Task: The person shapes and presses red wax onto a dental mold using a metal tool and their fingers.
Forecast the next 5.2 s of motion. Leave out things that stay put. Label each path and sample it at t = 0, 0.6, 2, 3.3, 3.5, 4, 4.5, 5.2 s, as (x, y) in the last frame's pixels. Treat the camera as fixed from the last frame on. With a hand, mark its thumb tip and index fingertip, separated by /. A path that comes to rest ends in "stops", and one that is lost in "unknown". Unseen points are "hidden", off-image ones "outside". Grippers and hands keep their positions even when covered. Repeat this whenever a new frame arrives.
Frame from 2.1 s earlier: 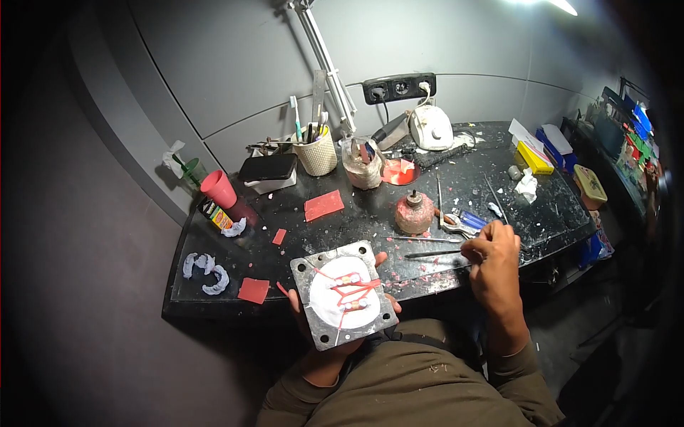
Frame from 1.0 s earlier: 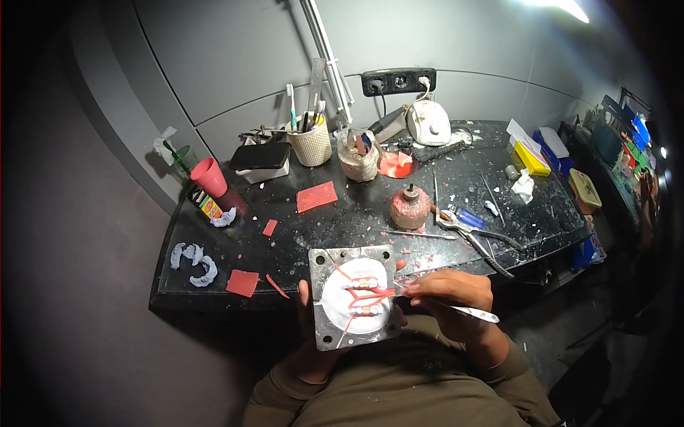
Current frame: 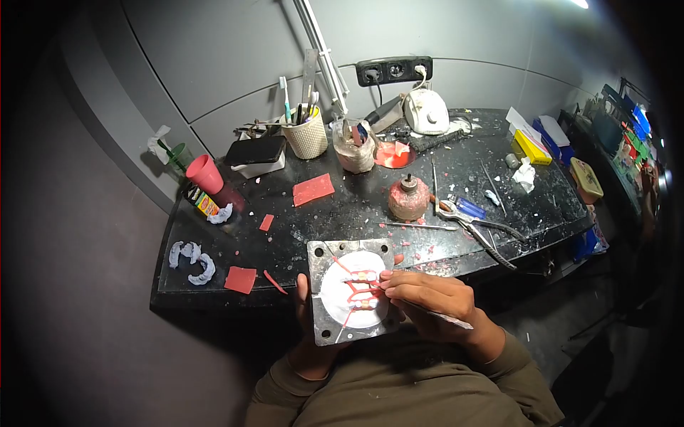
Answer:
flat-handled metal wax knife: (425, 311) (426, 310) (423, 301) (432, 333) (426, 330) (428, 324) (429, 321) (423, 308)
left hand: (292, 268)/(370, 255) (291, 269)/(371, 257) (301, 276)/(367, 260) (276, 270)/(367, 259) (277, 270)/(365, 263) (283, 269)/(361, 262) (291, 269)/(357, 257) (284, 271)/(357, 253)
right hand: (396, 299)/(392, 291) (399, 300)/(395, 293) (404, 301)/(400, 296) (395, 333)/(386, 319) (395, 328)/(382, 314) (399, 320)/(390, 311) (402, 314)/(395, 308) (401, 310)/(397, 302)

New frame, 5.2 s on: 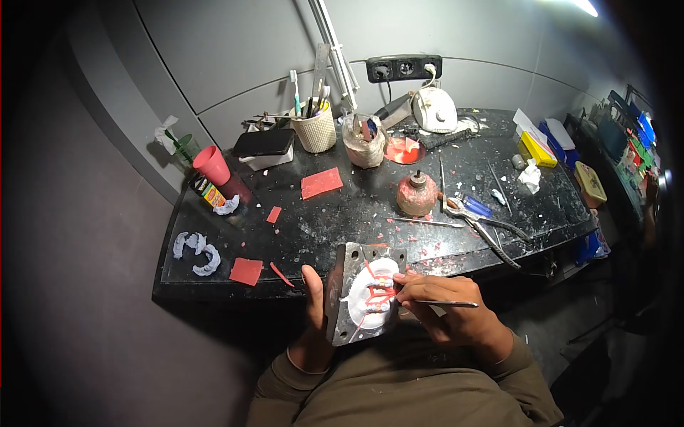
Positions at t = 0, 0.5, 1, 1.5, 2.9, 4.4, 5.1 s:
square metal dental flask with plaster mold and red wax: (367, 292) (351, 284) (351, 287) hidden (350, 283) (357, 289) (358, 290)
flat-handled metal wax knife: (431, 302) (499, 253) (432, 318) (430, 315) (480, 274) (431, 334) (432, 329)
left hand: (292, 263)/(366, 246) (287, 249)/(383, 243) (282, 261)/(377, 253) unknown
right hand: (408, 304)/(405, 296) (482, 265)/(472, 261) (404, 299)/(398, 289) (400, 298)/(398, 289) (460, 266)/(455, 258) (392, 325)/(393, 314) (401, 323)/(400, 311)

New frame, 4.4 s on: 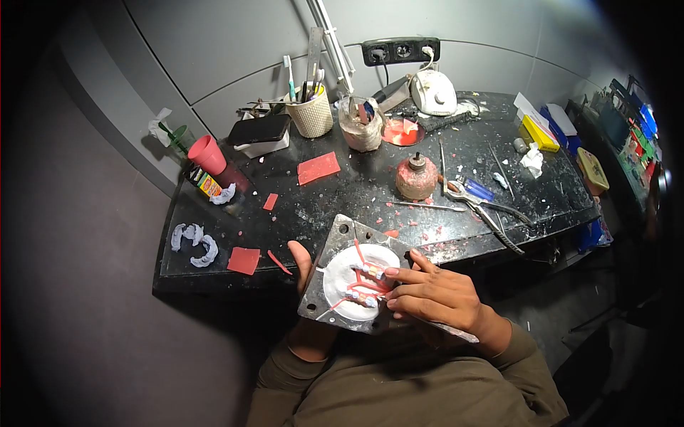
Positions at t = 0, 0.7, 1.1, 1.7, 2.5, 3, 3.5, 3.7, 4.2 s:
square metal dental flask with plaster mold and red wax: (356, 276) (357, 277) (359, 276) (352, 275) (365, 283) (369, 290) (354, 262) (348, 245) (351, 250)
flat-handled metal wax knife: (433, 322) (434, 317) (433, 316) (510, 275) (494, 243) (464, 235) (429, 225) (433, 221) (433, 221)
left hand: (289, 241)/(377, 235) (288, 242)/(371, 234) (287, 240)/(378, 238) (288, 231)/(390, 235) (301, 235)/(383, 236) (298, 239)/(387, 241) (293, 230)/(377, 222) (303, 264)/(374, 216) (370, 306)/(351, 215)
right hand: (393, 313)/(393, 302) (402, 311)/(401, 299) (407, 309)/(402, 296) (497, 279)/(479, 268) (491, 232)/(476, 226) (500, 232)/(485, 225) (442, 237)/(454, 235) (478, 207)/(483, 197) (478, 208)/(481, 204)

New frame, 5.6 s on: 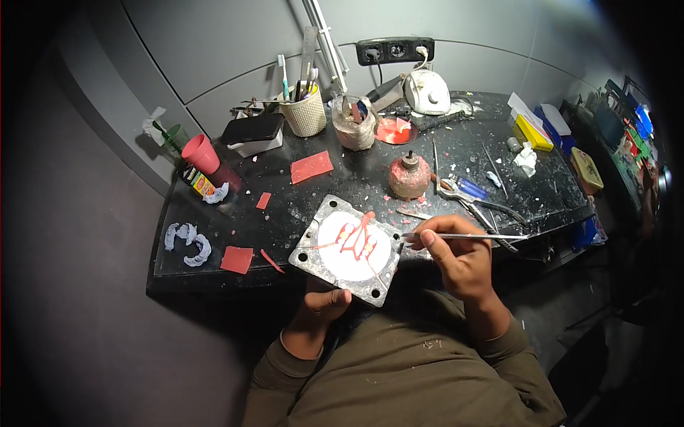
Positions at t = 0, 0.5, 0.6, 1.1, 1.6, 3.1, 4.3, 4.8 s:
square metal dental flask with plaster mold and red wax: (347, 249) (347, 266) (349, 269) (356, 277) (352, 277) stops
flat-handled metal wax knife: (421, 216) (421, 216) (421, 216) (421, 216) (421, 216) (462, 237) (414, 313) (417, 309)
thin metal carving tool: (466, 236) (464, 278) (458, 292) (435, 212) (432, 210) (443, 213) stops
left hand: (352, 295)/(348, 211) (337, 318)/(361, 225) (337, 322)/(372, 230) (334, 330)/(375, 235) (328, 329)/(368, 228) (351, 328)/(368, 230) (344, 329)/(371, 231) (341, 325)/(377, 239)
right hand: (422, 238)/(418, 231) (410, 267)/(412, 251) (403, 281)/(403, 264) (449, 234)/(461, 234) (445, 231)/(451, 221) (476, 229)/(465, 228) (378, 303)/(378, 291) (385, 300)/(384, 290)

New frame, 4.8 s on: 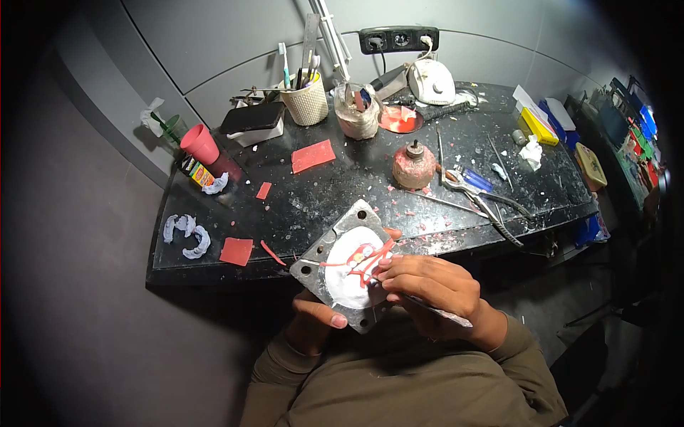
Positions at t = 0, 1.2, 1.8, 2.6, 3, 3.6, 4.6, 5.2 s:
square metal dental flask with plaster mold and red wax: (354, 267) (360, 278) (361, 279) (362, 279) (360, 282) (362, 277) (375, 277) (376, 275)
flat-handled metal wax knife: (423, 304) (432, 296) (430, 296) (449, 283) (437, 312) (440, 293) (441, 279) (464, 243)
left hand: (344, 320)/(381, 231) (323, 313)/(380, 256) (319, 312)/(379, 257) (313, 304)/(382, 250) (309, 317)/(375, 258) (317, 306)/(379, 247) (328, 276)/(387, 241) (309, 240)/(395, 237)
right hand: (390, 295)/(388, 284) (399, 296)/(399, 286) (400, 297)/(398, 284) (414, 284)/(414, 272) (396, 305)/(394, 293) (404, 290)/(402, 275) (424, 281)/(392, 236) (459, 243)/(425, 212)

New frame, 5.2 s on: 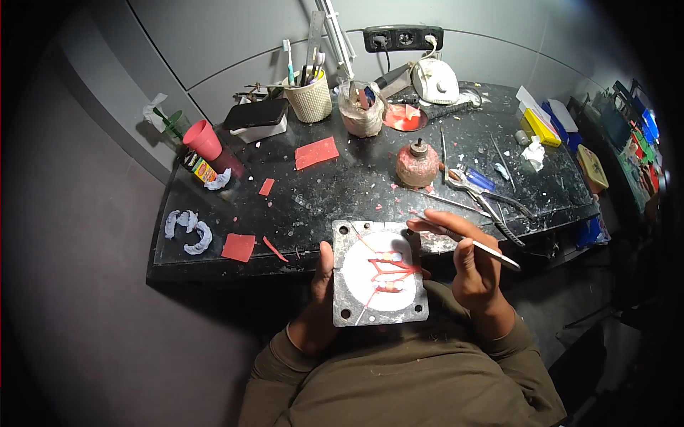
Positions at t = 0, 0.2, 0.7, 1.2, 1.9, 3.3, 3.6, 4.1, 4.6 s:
square metal dental flask with plaster mold and red wax: (379, 272) (380, 276) (365, 279) (366, 280) (364, 281) (365, 285) (362, 310) (360, 312) (362, 292)
flat-handled metal wax knife: (468, 241) (465, 245) (445, 289) (447, 288) (447, 286) (449, 287) (467, 310) (462, 323) (491, 273)
left hand: (312, 236)/(398, 235) (323, 235)/(402, 237) (273, 252)/(391, 236) (273, 255)/(391, 243) (286, 246)/(393, 241) (287, 251)/(385, 246) (277, 285)/(409, 262) (267, 296)/(401, 263) (286, 245)/(391, 240)
right hand: (463, 241)/(429, 210) (454, 246)/(424, 226) (406, 291)/(404, 275) (416, 284)/(404, 270) (416, 287)/(403, 268) (413, 280)/(408, 269) (425, 312)/(423, 297) (422, 330)/(419, 307) (471, 267)/(461, 243)

